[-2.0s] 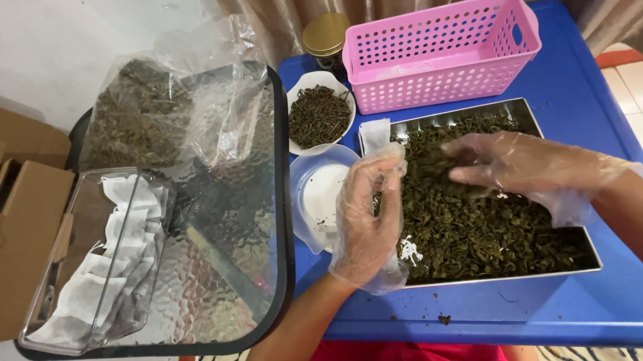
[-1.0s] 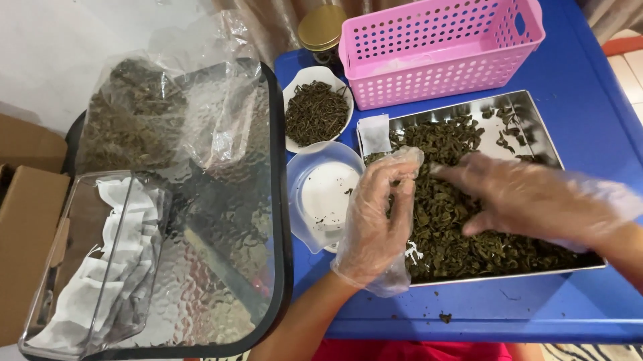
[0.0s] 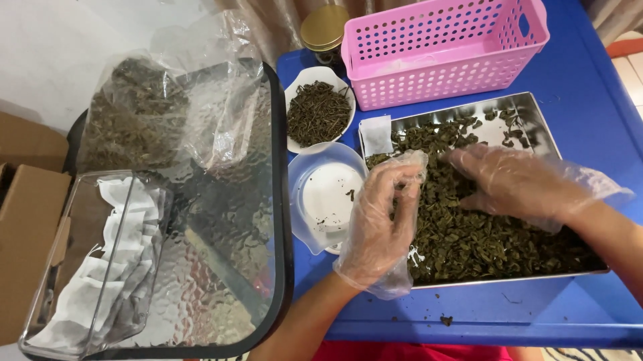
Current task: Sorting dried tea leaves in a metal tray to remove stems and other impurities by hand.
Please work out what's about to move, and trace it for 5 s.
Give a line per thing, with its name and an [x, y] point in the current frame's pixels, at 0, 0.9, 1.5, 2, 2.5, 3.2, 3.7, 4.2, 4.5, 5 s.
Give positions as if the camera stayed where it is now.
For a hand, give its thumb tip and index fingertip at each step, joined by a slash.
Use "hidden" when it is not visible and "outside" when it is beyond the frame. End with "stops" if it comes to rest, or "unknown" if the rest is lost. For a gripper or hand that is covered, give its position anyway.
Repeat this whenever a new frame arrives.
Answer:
dried green tea leaves: [462, 219] [476, 200] [469, 214] [479, 203] [458, 197] [449, 193] [443, 197] [445, 199] [441, 200] [443, 204]
left hand: [413, 186]/[420, 169] [421, 189]/[430, 173] [432, 198]/[440, 182] [453, 245]/[461, 198] [438, 204]/[424, 172] [428, 196]/[420, 174] [426, 200]/[415, 173] [424, 195]/[425, 174] [426, 198]/[424, 176] [435, 203]/[441, 187]
right hand: [460, 204]/[445, 159] [501, 154]/[497, 141] [506, 226]/[477, 170] [498, 183]/[480, 142] [477, 224]/[469, 178] [560, 184]/[504, 164] [475, 199]/[460, 174] [482, 179]/[486, 172] [486, 185]/[458, 174] [477, 184]/[462, 166]

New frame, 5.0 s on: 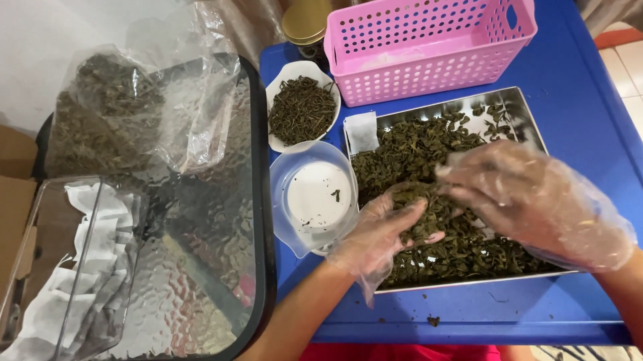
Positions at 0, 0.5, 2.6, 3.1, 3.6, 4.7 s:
dried green tea leaves: [430, 207] [423, 207] [414, 197] [412, 198] [415, 199] [444, 201]
left hand: [421, 206]/[429, 187] [415, 204]/[414, 190] [394, 189]/[405, 180] [399, 188]/[403, 179] [401, 190]/[403, 186] [426, 210]/[436, 184]
right hand: [465, 186]/[448, 167] [463, 187]/[494, 191] [457, 239]/[437, 217] [522, 185]/[480, 183] [518, 173]/[461, 186] [482, 217]/[460, 235]

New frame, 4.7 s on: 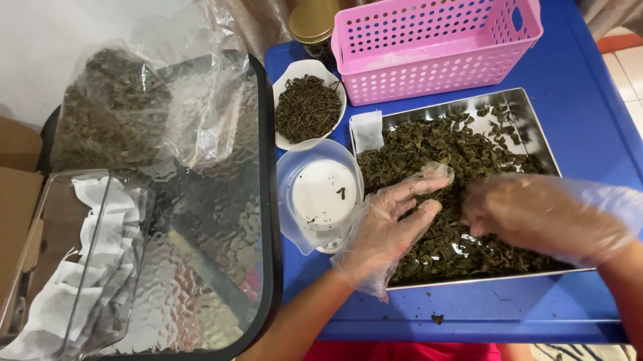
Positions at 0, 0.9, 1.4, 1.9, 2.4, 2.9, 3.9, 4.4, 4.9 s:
dried green tea leaves: [452, 199] [454, 198] [451, 198] [454, 197] [467, 216] [467, 216] [456, 202] [443, 203] [444, 206]
left hand: [439, 205]/[448, 181] [440, 213]/[436, 203] [431, 208]/[433, 186] [431, 207]/[433, 189] [438, 218]/[437, 207] [429, 213]/[427, 193] [409, 186]/[407, 172] [404, 183]/[411, 165] [412, 193]/[415, 169]
right hand: [490, 216]/[468, 234] [477, 224]/[460, 217] [500, 222]/[475, 202] [493, 208]/[471, 210] [400, 163]/[408, 167] [406, 111]/[376, 96] [513, 169]/[474, 154] [484, 160]/[439, 179] [456, 192]/[444, 184]

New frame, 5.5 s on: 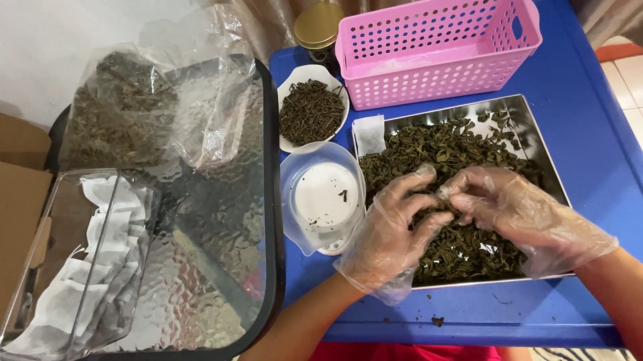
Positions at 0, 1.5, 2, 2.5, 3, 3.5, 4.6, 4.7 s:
dried green tea leaves: [447, 203] [445, 194] [461, 212] [461, 212] [459, 204] [455, 200] [434, 203] [436, 200]
left hand: [445, 217]/[441, 205] [441, 219]/[439, 227] [435, 223]/[438, 214] [429, 214]/[431, 204] [430, 241]/[424, 187] [418, 209]/[428, 196] [414, 192]/[430, 188] [419, 196]/[430, 183]
right hand: [450, 202]/[443, 209] [452, 198]/[451, 207] [413, 156]/[417, 161] [372, 94]/[371, 107] [481, 208]/[474, 171] [503, 240]/[475, 250] [466, 202]/[462, 197] [468, 199]/[459, 184]

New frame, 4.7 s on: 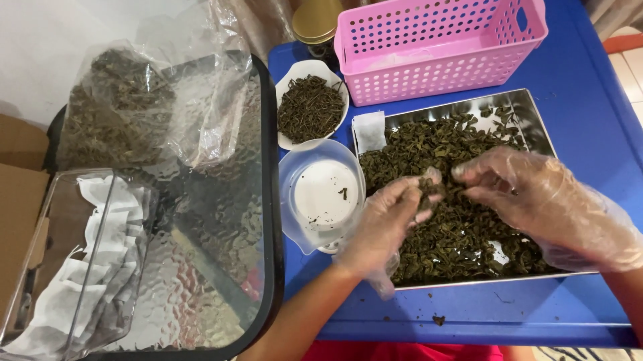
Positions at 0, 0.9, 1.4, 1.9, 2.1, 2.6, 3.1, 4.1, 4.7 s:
dried green tea leaves: [437, 199] [454, 197] [445, 196] [438, 202] [436, 202] [436, 211] [419, 190] [426, 195] [429, 197]
left hand: [419, 195]/[431, 181] [382, 232]/[405, 176] [413, 187]/[423, 188] [420, 193]/[424, 186] [418, 195]/[422, 183] [427, 201]/[433, 195] [399, 185]/[399, 167] [404, 189]/[407, 172] [414, 192]/[416, 177]
right hand: [469, 197]/[460, 182] [495, 193]/[473, 178] [478, 218]/[469, 217] [485, 194]/[467, 182] [486, 193]/[460, 181] [457, 209]/[446, 195] [478, 183]/[472, 173] [480, 191]/[478, 192] [488, 187]/[480, 182]

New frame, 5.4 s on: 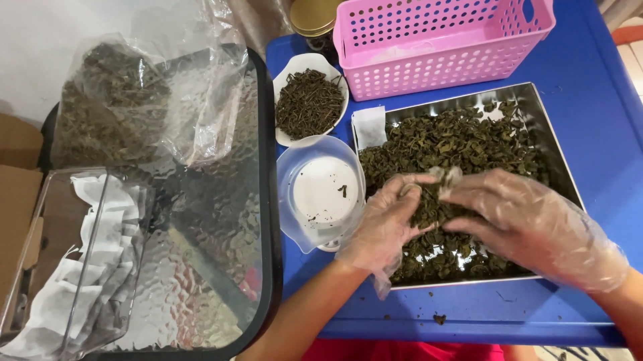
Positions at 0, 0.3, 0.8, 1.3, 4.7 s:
dried green tea leaves: [430, 206] [435, 204] [437, 205] [437, 210] [454, 203]
left hand: [418, 195]/[433, 184] [418, 197]/[434, 182] [417, 199]/[445, 183] [421, 200]/[448, 183] [419, 208]/[411, 172]
right hand: [456, 234]/[448, 193] [485, 191]/[477, 174] [489, 193]/[484, 179] [473, 204]/[466, 198] [461, 170]/[446, 164]

